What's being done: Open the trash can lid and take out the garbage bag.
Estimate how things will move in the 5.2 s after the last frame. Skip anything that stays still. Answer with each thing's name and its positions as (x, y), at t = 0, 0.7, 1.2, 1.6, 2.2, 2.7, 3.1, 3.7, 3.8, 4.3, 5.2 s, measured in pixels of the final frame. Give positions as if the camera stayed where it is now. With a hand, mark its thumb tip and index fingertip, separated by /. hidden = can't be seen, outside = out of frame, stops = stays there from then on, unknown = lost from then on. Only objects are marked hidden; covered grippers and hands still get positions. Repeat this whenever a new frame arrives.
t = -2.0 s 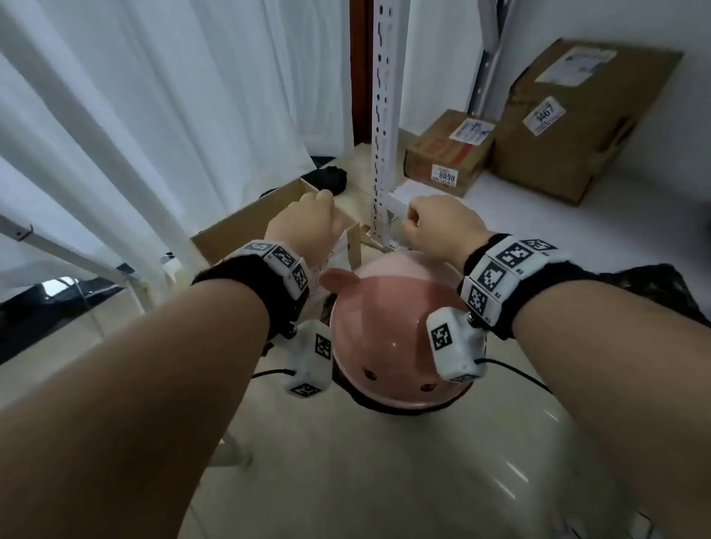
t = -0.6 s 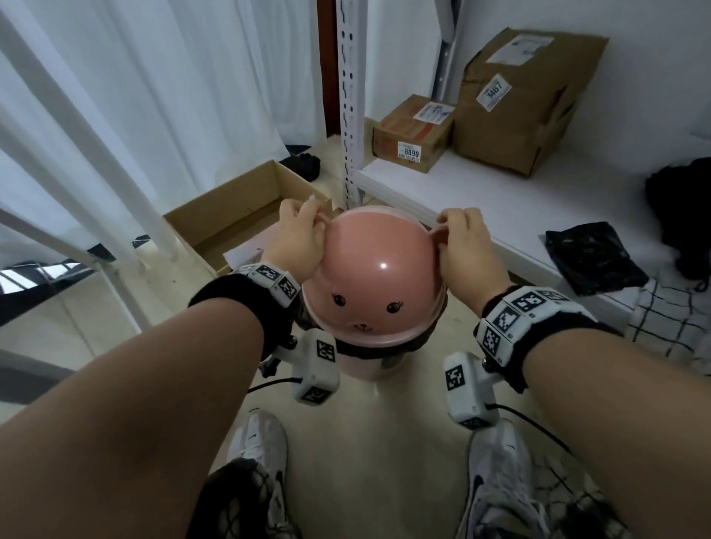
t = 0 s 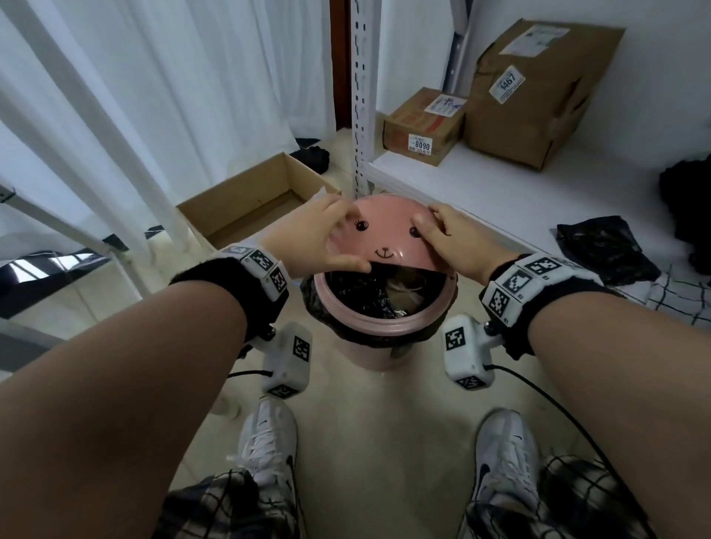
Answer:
pink bear-face trash can lid: (384, 250) (381, 243) (393, 242) (421, 220) (428, 214) (421, 211) (444, 214) (476, 222) (479, 221) (492, 227) (495, 225)
pink trash can body: (380, 347) (380, 347) (388, 343) (395, 328) (395, 321) (385, 312) (390, 306) (391, 307) (393, 305) stops
black garbage bag with blue drawstring: (380, 298) (380, 298) (395, 280) (423, 253) (423, 247) (399, 246) (411, 253) (442, 250) (444, 248) (460, 253) (460, 253)
left hand: (367, 266)/(359, 212) (344, 246)/(339, 208) (351, 280)/(340, 291) (376, 253)/(369, 264) (379, 246)/(377, 259) (374, 237)/(370, 253) (407, 265)/(375, 222) (428, 276)/(395, 220) (433, 269)/(397, 223) (439, 268)/(410, 219) (435, 244)/(408, 226)
right hand: (413, 215)/(419, 210) (417, 209)/(406, 196) (420, 251)/(406, 216) (403, 293)/(409, 285) (409, 281)/(412, 268) (395, 269)/(403, 258) (416, 258)/(419, 242) (435, 259)/(445, 248) (437, 260)/(450, 251) (447, 269)/(456, 253) (446, 261)/(453, 247)

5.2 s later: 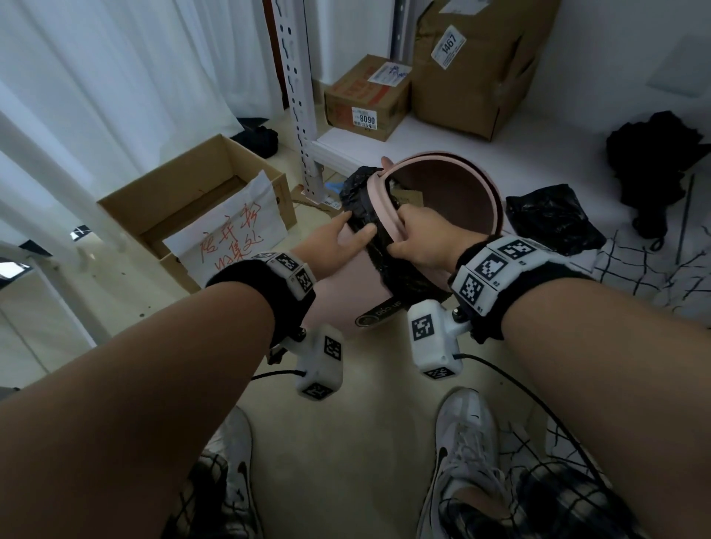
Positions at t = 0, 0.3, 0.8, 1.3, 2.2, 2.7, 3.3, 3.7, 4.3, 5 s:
pink bear-face trash can lid: (437, 202) (409, 193) (338, 180) (344, 184) (385, 194) (426, 215) (401, 200) (383, 201) (428, 196) (453, 204)
pink trash can body: (358, 289) (344, 291) (346, 307) (353, 309) (320, 304) (343, 301) (316, 297) (324, 293) (347, 280) (361, 289)
black garbage bag with blue drawstring: (383, 239) (365, 230) (341, 220) (345, 224) (332, 238) (366, 251) (338, 243) (334, 238) (363, 225) (380, 232)
left hand: (373, 228)/(348, 210) (349, 225)/(314, 179) (333, 254)/(331, 240) (345, 272)/(340, 248) (343, 276)/(301, 207) (369, 288)/(342, 204) (337, 279)/(310, 198) (355, 265)/(308, 192) (382, 262)/(353, 187) (393, 271)/(368, 195)
right hand: (386, 245)/(394, 229) (365, 247)/(372, 233) (356, 257)/(354, 248) (358, 271)/(357, 253) (332, 234)/(350, 227) (372, 246)/(377, 236) (344, 242)/(345, 229) (330, 245)/(339, 236) (366, 233)/(380, 229) (380, 243)/(387, 243)

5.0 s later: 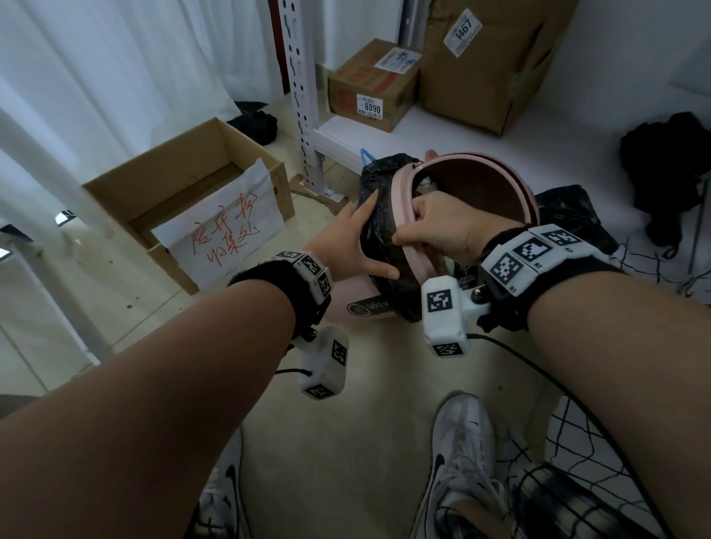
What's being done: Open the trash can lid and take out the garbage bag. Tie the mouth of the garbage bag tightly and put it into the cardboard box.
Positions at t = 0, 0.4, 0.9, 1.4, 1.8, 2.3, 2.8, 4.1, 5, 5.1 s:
pink bear-face trash can lid: (464, 203) (420, 186) (396, 165) (398, 157) (376, 93) (192, 151) (157, 287) (224, 365) stops
pink trash can body: (361, 289) (342, 294) (322, 292) (336, 314) (364, 329) (342, 349) (342, 343) (363, 332) (349, 349) (348, 358)
black garbage bag with blue drawstring: (386, 231) (353, 224) (328, 227) (338, 250) (357, 271) (332, 298) (363, 263) (375, 268) (341, 295) (338, 295)
left hand: (396, 272)/(372, 189) (386, 259)/(341, 183) (348, 257)/(308, 181) (307, 289)/(294, 273) (312, 250)/(310, 227) (237, 267)/(219, 264) (230, 335)/(207, 347) (282, 275)/(274, 267) (290, 247)/(266, 260) (290, 229)/(274, 240)
right hand: (385, 243)/(392, 242) (355, 235)/(364, 228) (331, 218)/(332, 209) (354, 198)/(378, 208) (365, 195)/(365, 183) (292, 248)/(270, 241) (287, 280)/(271, 255) (351, 323)/(357, 319) (364, 251)/(356, 222) (362, 246)/(350, 211)

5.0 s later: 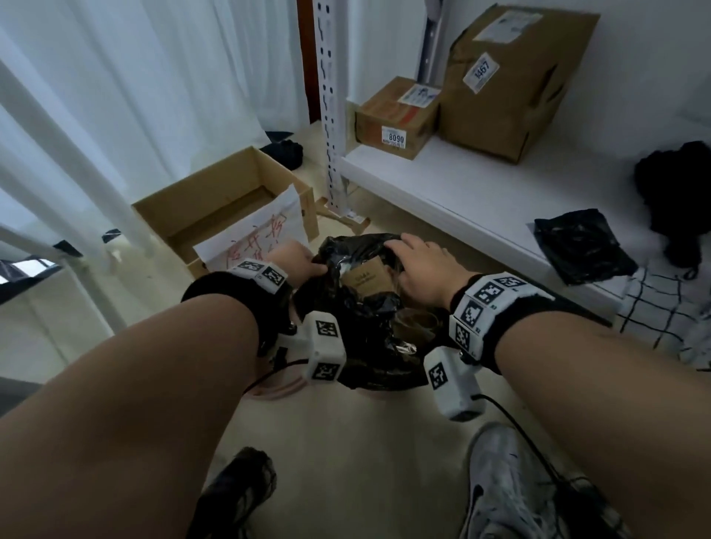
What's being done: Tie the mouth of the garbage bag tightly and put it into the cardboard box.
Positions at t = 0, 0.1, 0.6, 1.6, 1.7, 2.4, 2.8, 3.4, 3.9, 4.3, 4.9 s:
black garbage bag with blue drawstring: (372, 309) (369, 309) (364, 307) (388, 309) (393, 309) (383, 303) (388, 299) (389, 300) (396, 293) (409, 298) (390, 284)
left hand: (325, 264)/(304, 276) (326, 247)/(312, 257) (348, 206)/(332, 241) (389, 250)/(390, 221) (383, 235)/(384, 226) (336, 267)/(317, 246) (322, 229)/(299, 227) (320, 239)/(313, 258) (324, 282)/(314, 274) (378, 365)/(385, 285) (320, 235)/(303, 232)
right hand: (395, 268)/(386, 241) (393, 263)/(381, 232) (374, 254)/(362, 219) (395, 245)/(401, 239) (400, 260)/(407, 241) (428, 286)/(431, 265) (454, 243)/(479, 256) (480, 265)/(484, 288) (456, 303)/(473, 280) (385, 342)/(399, 276) (412, 292)/(413, 289)

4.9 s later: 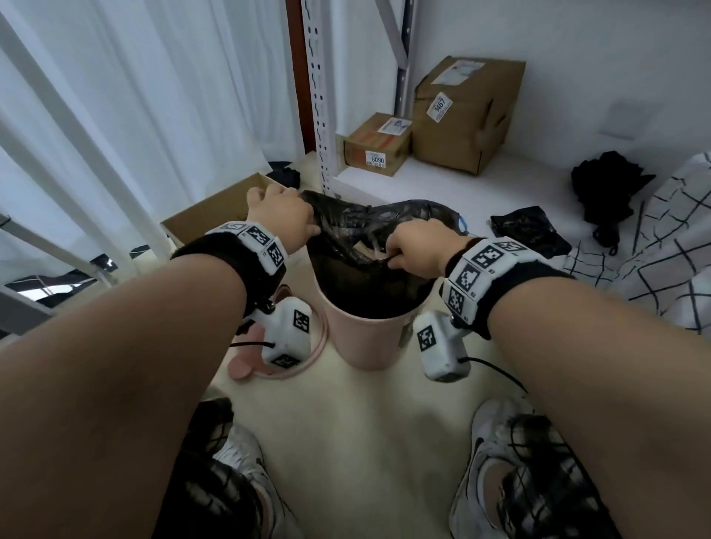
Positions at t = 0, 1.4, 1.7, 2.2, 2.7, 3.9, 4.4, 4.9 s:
black garbage bag with blue drawstring: (372, 256) (351, 258) (362, 270) (401, 267) (401, 259) (385, 274) (366, 281) (366, 282)
left hand: (321, 223)/(308, 224) (311, 158)/(317, 165) (288, 145)/(295, 145) (383, 179)/(377, 145) (425, 218)/(425, 206) (386, 236)/(373, 241) (383, 243)/(365, 243) (355, 253)/(350, 254)
right hand: (387, 259)/(389, 259) (308, 204)/(313, 198) (350, 243)/(349, 240) (448, 264)/(462, 262) (425, 209)/(428, 206) (407, 230)/(409, 214) (376, 261)/(375, 257) (363, 281)/(365, 270)

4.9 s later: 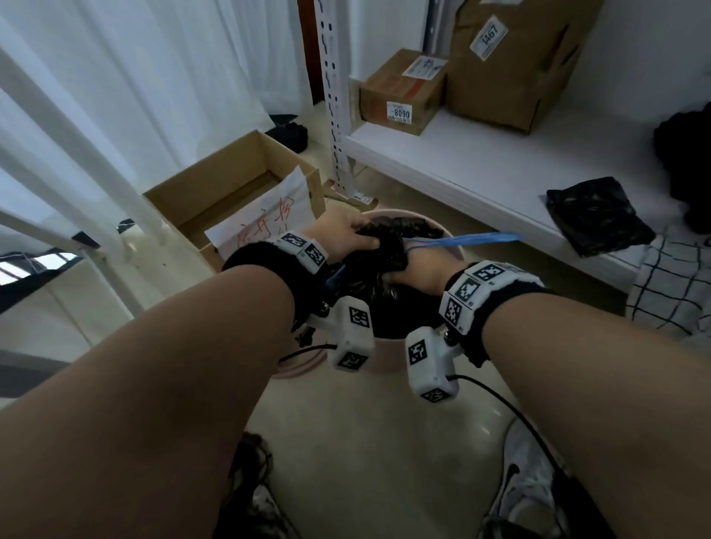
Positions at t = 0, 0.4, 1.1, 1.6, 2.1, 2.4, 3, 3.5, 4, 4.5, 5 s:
black garbage bag with blue drawstring: (387, 278) (386, 278) (397, 278) (399, 279) (380, 276) (363, 281) (375, 286) (382, 272) (393, 265) stops
left hand: (373, 242)/(366, 242) (375, 250)/(370, 236) (413, 237)/(399, 249) (424, 241)/(416, 248) (355, 209)/(328, 215) (312, 229)/(291, 237) (333, 182)/(322, 203) (360, 151)/(353, 175) (413, 189)/(407, 199) (362, 153)/(345, 167) (374, 130)/(378, 136)
right hand: (383, 277)/(385, 261) (383, 208)/(385, 226) (439, 120)/(446, 166) (447, 112)/(443, 158) (390, 202)/(398, 219) (330, 231)/(336, 214) (357, 239)/(370, 256) (403, 122)/(392, 162) (390, 136)/(381, 121) (380, 189)/(378, 204) (358, 208)/(363, 215)

